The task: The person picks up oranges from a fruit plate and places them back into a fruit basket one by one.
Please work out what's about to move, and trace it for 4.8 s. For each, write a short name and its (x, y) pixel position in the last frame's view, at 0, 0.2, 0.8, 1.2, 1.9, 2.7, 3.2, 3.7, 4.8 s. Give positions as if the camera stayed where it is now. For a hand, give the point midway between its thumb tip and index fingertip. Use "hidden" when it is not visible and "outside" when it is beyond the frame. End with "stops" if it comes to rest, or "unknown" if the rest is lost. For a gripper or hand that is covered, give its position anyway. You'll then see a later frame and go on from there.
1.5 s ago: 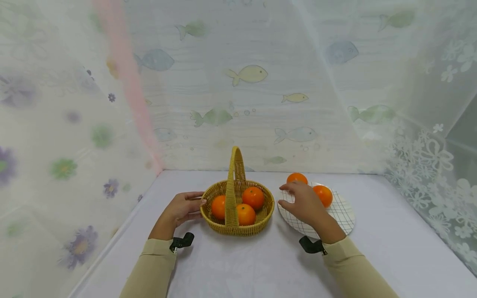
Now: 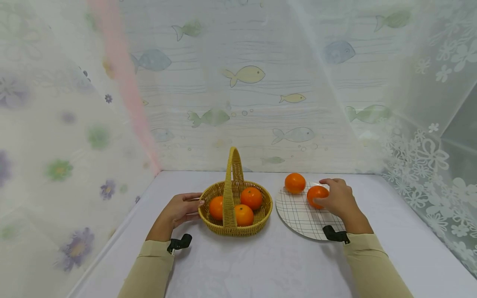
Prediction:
orange: (317, 197) (317, 197) (317, 196) (316, 197) (316, 199) (314, 196) (311, 193) (306, 190) (290, 192)
right hand: (315, 191) (314, 192) (313, 195) (311, 193) (312, 196) (311, 195) (308, 193) (301, 190) (287, 193)

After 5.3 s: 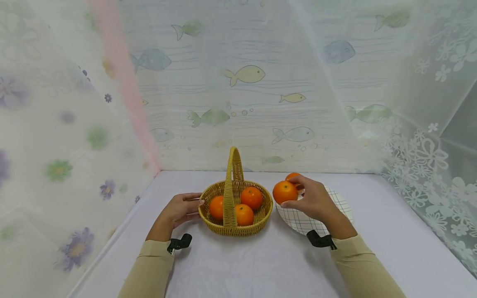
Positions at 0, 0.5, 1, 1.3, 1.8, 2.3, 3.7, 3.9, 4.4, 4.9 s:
orange: (285, 194) (278, 196) (273, 198) (269, 198) (265, 198) (261, 199) (257, 201) (256, 202) (255, 207) (255, 208)
right hand: (282, 194) (275, 197) (270, 198) (266, 198) (260, 198) (256, 197) (254, 200) (254, 201) (253, 205) (252, 207)

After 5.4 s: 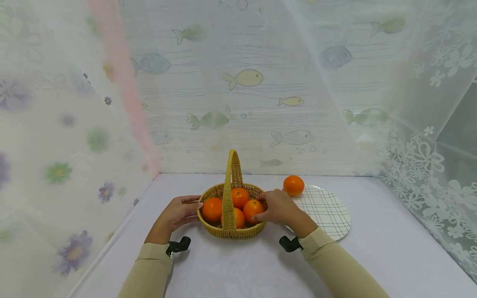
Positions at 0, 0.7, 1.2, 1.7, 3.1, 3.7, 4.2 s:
right hand: (252, 210) (255, 201) (266, 190) (281, 185) (287, 191) stops

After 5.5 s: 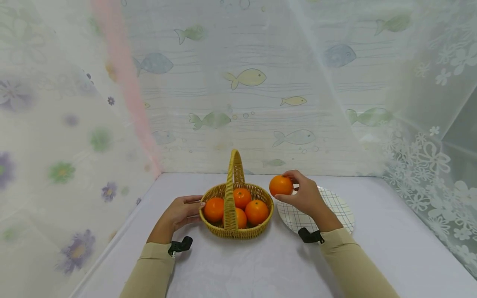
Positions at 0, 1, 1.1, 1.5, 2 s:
orange: (281, 187) (265, 189) (264, 189) (259, 189) (255, 189)
right hand: (277, 186) (262, 190) (261, 190) (257, 189) (253, 188)

